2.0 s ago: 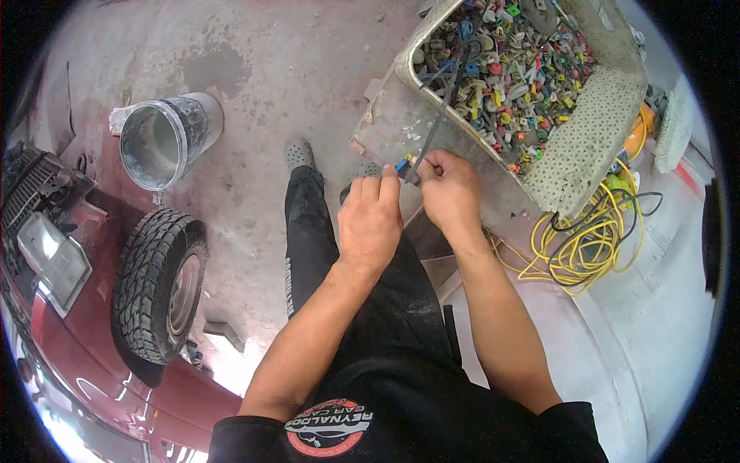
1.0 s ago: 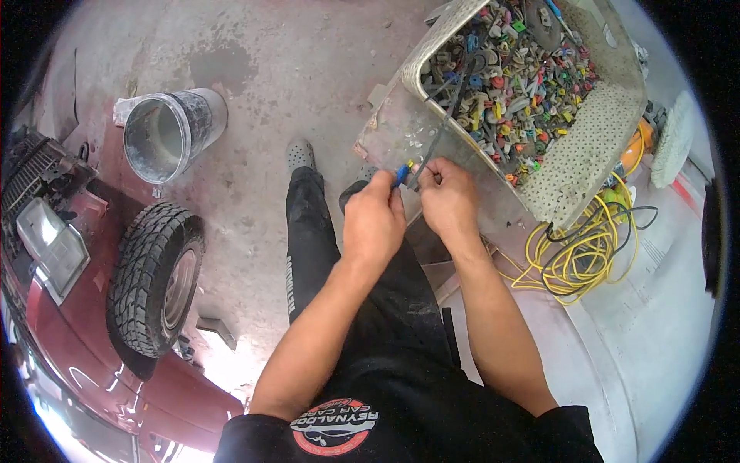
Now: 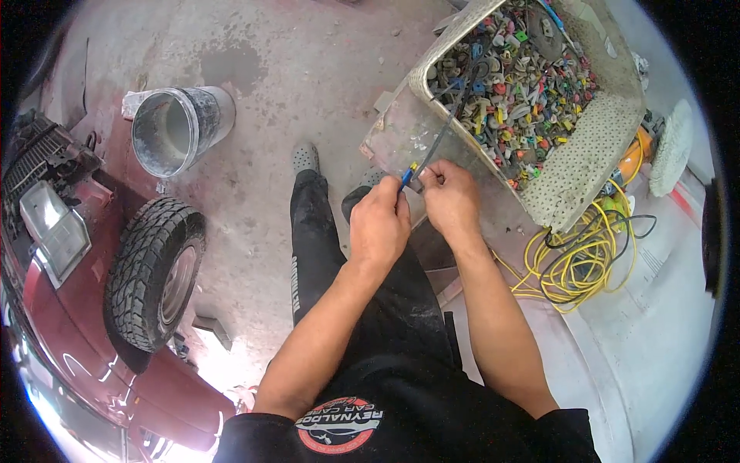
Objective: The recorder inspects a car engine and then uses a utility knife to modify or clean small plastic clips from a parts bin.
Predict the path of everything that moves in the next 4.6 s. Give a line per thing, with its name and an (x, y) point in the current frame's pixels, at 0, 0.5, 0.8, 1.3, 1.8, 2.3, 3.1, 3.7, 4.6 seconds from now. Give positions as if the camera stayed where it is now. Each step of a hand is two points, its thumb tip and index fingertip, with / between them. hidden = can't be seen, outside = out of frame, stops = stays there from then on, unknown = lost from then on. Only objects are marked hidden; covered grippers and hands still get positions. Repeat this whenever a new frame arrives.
blue utility knife: (406, 178) (409, 175) (407, 181) (272, 234) (127, 297) (131, 307) hidden hidden hidden
small yellow plastic clip: (414, 167) (413, 168) (415, 167) (420, 165) hidden hidden (90, 27) hidden hidden
left hand: (398, 199)/(397, 187) (403, 202)/(400, 180) (404, 195)/(398, 184) (277, 245)/(270, 231) (133, 310)/(127, 296) (133, 319)/(127, 296) unknown
right hand: (421, 168)/(427, 175) (421, 168)/(426, 176) (422, 169)/(428, 176) (431, 171)/(433, 167) (423, 161)/(430, 157) (287, 171)/(293, 161) (87, 24)/(96, 11) unknown

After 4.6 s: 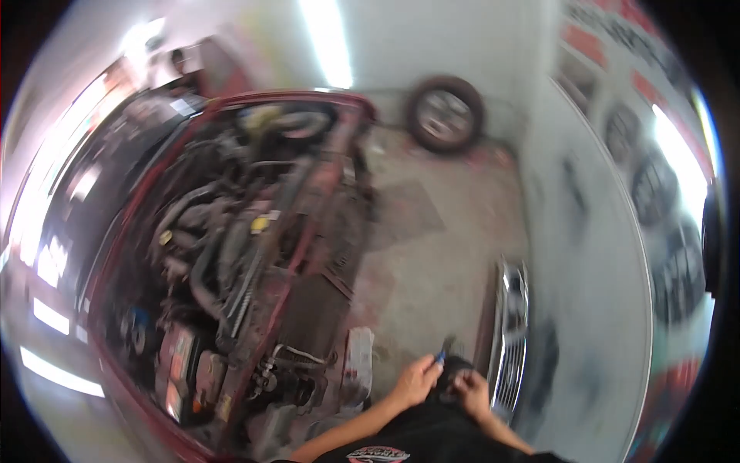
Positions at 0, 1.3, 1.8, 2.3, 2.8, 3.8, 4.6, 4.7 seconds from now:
blue utility knife: (439, 359) outside outside outside outside outside stops
left hand: (438, 366)/(434, 373) outside outside outside outside outside stops
right hand: (455, 380)/(455, 378) outside outside outside outside outside stops

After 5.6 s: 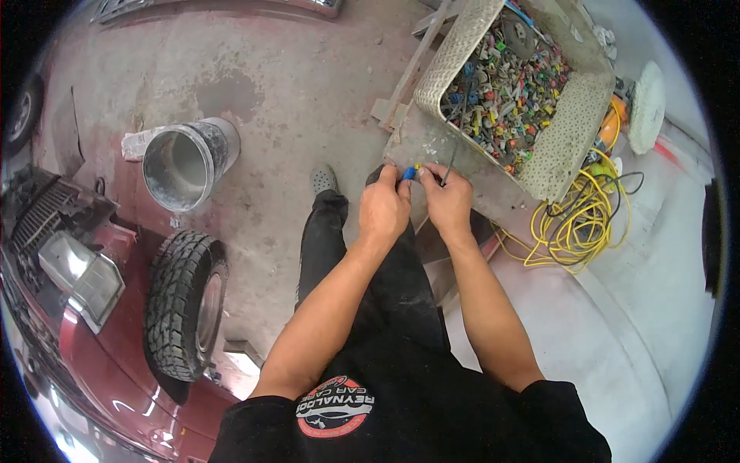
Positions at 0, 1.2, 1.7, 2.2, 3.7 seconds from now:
left hand: (405, 180)/(397, 177) (411, 182)/(402, 184) (415, 184)/(406, 185) (414, 182)/(404, 187) (414, 189)/(407, 194)

